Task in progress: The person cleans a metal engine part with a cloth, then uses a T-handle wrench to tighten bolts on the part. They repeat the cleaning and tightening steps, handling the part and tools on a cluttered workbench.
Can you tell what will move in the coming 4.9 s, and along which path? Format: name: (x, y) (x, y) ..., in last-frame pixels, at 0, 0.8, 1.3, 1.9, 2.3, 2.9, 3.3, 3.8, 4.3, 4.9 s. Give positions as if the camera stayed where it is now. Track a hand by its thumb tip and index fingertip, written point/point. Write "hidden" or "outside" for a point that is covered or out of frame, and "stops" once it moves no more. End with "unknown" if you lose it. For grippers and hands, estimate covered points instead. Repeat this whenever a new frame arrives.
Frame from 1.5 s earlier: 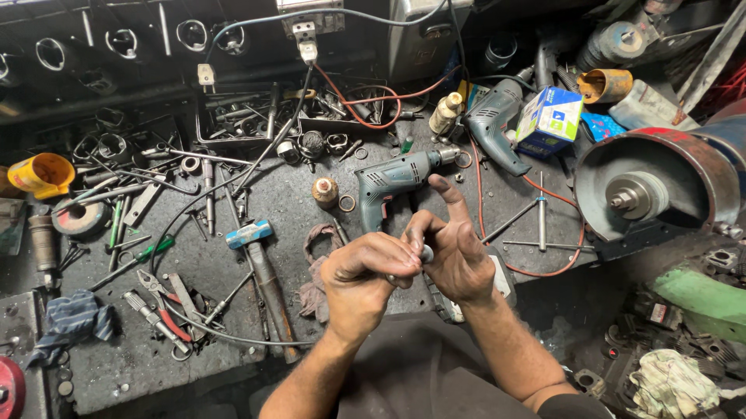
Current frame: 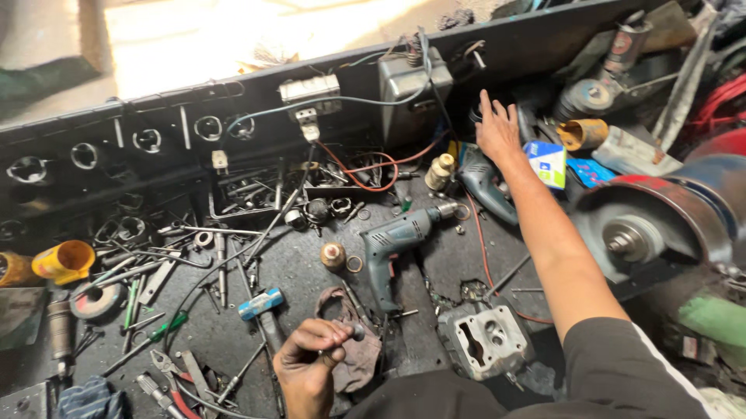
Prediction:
small metal engine valve: (354, 332) (351, 326) (341, 329) (364, 325) (370, 311) (373, 339) (356, 376) (343, 408) outside outside
left hand: (344, 350)/(329, 347) (341, 334)/(330, 331) (344, 333)/(335, 330) (364, 330)/(356, 323) (377, 315)/(368, 307) (366, 336)/(357, 332) (348, 368)/(336, 361) (333, 401)/(318, 398) outside outside
right hand: (476, 122)/(484, 81) (480, 125)/(483, 118) (481, 124)/(478, 95) (485, 122)/(482, 110) (479, 137)/(484, 128) (458, 239)/(461, 225) (438, 289)/(436, 272) (447, 394)/(390, 346) outside/(437, 410) (358, 383)/(353, 363)

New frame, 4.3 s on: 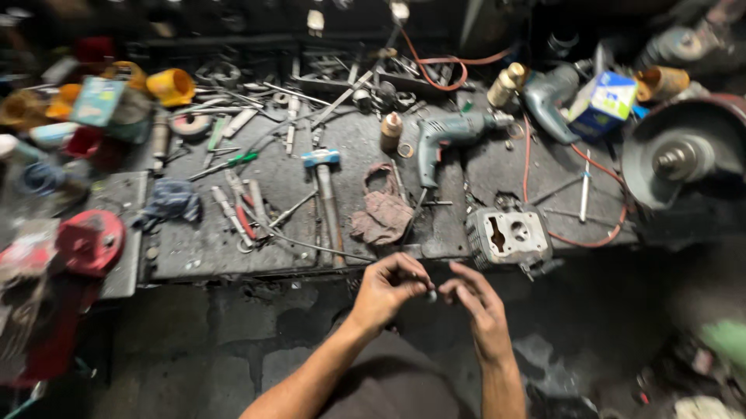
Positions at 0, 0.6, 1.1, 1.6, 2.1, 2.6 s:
small metal engine valve: (430, 293) (351, 310) (226, 267) (185, 220) (187, 223) (188, 234)
left hand: (425, 287)/(418, 279) (346, 303)/(336, 298) (228, 260)/(217, 259) (183, 216)/(174, 214) (188, 219)/(181, 218) (194, 224)/(185, 223)
right hand: (460, 290)/(451, 268) (383, 250)/(382, 236) (368, 218)/(370, 196) (333, 180)/(340, 171) (210, 216)/(197, 206) (81, 195)/(69, 184)

